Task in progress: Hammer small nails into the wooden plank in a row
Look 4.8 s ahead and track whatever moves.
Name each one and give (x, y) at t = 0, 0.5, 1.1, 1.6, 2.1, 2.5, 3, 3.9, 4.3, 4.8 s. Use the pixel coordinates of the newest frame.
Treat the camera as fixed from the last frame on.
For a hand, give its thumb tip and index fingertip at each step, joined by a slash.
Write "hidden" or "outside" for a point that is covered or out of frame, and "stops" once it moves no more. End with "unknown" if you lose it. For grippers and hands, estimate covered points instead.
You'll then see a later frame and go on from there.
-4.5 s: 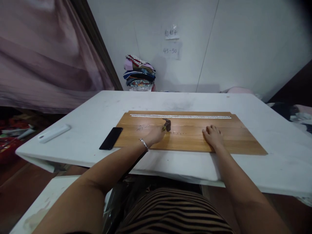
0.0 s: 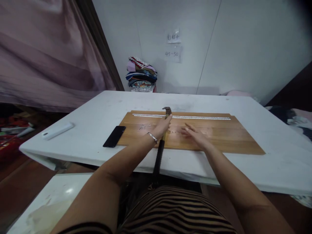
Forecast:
claw hammer with yellow and black handle: (162, 140) (189, 143) (197, 151) (190, 152) (188, 151) stops
left hand: (172, 115)/(172, 119) (186, 121)/(186, 120) (152, 129)/(153, 132) (151, 132)/(151, 134) (153, 132)/(153, 135) stops
right hand: (185, 127)/(184, 122) (180, 129)/(180, 121) (182, 134)/(186, 136) (177, 132)/(178, 132) (175, 132)/(176, 132) stops

